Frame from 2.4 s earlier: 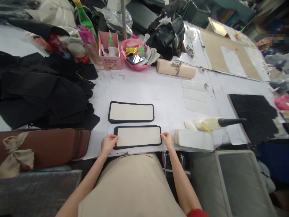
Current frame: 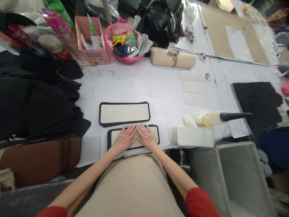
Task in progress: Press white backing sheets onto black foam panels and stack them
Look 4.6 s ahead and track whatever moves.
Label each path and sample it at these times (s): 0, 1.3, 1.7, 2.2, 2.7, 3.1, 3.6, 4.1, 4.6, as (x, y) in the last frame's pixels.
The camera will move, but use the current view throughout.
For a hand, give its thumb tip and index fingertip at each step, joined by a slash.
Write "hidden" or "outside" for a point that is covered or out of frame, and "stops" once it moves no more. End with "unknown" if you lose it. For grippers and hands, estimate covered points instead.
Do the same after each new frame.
white backing sheet: (135, 138) (133, 138) (134, 139) (128, 127) (126, 114) (125, 113) stops
black foam panel: (134, 138) (133, 139) (134, 139) (128, 128) (126, 114) (126, 114) stops
left hand: (134, 138)/(137, 129) (110, 144)/(110, 139) (112, 141)/(109, 142) (101, 129)/(98, 130) (103, 113)/(100, 114) (101, 110)/(98, 111) (132, 112)/(131, 102) (132, 113)/(131, 102) (121, 109)/(120, 101)
right hand: (138, 137)/(137, 127) (158, 138)/(157, 135) (157, 139)/(157, 134) (154, 127)/(155, 125) (151, 114)/(151, 112) (151, 113)/(151, 111) (136, 112)/(137, 103) (137, 112)/(138, 103) (122, 112)/(118, 104)

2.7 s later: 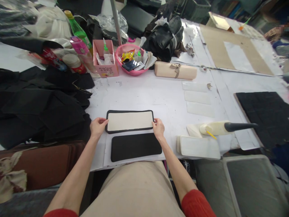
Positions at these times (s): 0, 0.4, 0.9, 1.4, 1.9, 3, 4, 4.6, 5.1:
left hand: (109, 120)/(106, 121) (107, 117)/(104, 118) (135, 120)/(135, 110) (136, 121)/(135, 110) (125, 116)/(125, 109) (133, 114)/(133, 106) (139, 115)/(137, 108) (138, 116)/(135, 109) (134, 120)/(134, 111)
right hand: (154, 122)/(153, 120) (154, 121)/(154, 119) (140, 120)/(141, 111) (141, 120)/(142, 111) (126, 120)/(123, 112) (135, 116)/(135, 108) (176, 144)/(173, 142) (194, 119)/(192, 119) (188, 93)/(186, 94)

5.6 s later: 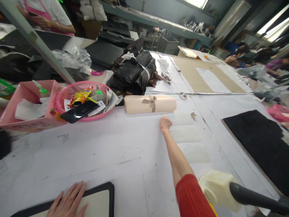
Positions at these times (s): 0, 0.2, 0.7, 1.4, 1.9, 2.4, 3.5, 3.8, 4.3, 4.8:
white backing sheet: (178, 119) (178, 119) (178, 119) (173, 126) outside outside outside outside outside outside
left hand: (84, 205)/(85, 186) (83, 206)/(85, 186) (86, 204)/(86, 183) (86, 202)/(87, 182) outside/(81, 195) outside outside outside outside outside
right hand: (164, 119)/(163, 120) (165, 119)/(164, 119) (165, 119)/(164, 119) (179, 132)/(180, 132) unknown

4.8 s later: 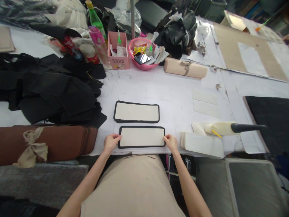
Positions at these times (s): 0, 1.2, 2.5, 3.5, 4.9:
left hand: (122, 136)/(120, 138) (122, 136)/(120, 138) (122, 136)/(120, 138) (122, 136)/(120, 138) (135, 139)/(137, 129)
right hand: (165, 137)/(164, 138) (165, 137)/(164, 138) (165, 137)/(164, 138) (164, 137)/(164, 137) (135, 137)/(137, 127)

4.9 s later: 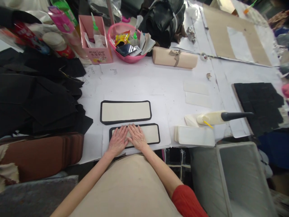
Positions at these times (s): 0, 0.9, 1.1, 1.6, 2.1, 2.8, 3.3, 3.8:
white backing sheet: (135, 135) (135, 135) (135, 135) (135, 138) (127, 121) (126, 112) stops
black foam panel: (135, 136) (135, 136) (135, 136) (135, 139) (127, 121) (126, 113) stops
left hand: (128, 139)/(130, 129) (124, 141)/(123, 130) (119, 140)/(117, 130) (113, 138)/(111, 139) (101, 120)/(97, 120) (125, 132)/(124, 132) (127, 135)/(126, 137) (111, 139)/(110, 147)
right hand: (128, 137)/(128, 126) (147, 133)/(151, 124) (152, 132)/(155, 125) (157, 137)/(159, 133) (153, 120)/(153, 119) (173, 118)/(171, 120) (159, 118)/(158, 121) (125, 122)/(123, 119)

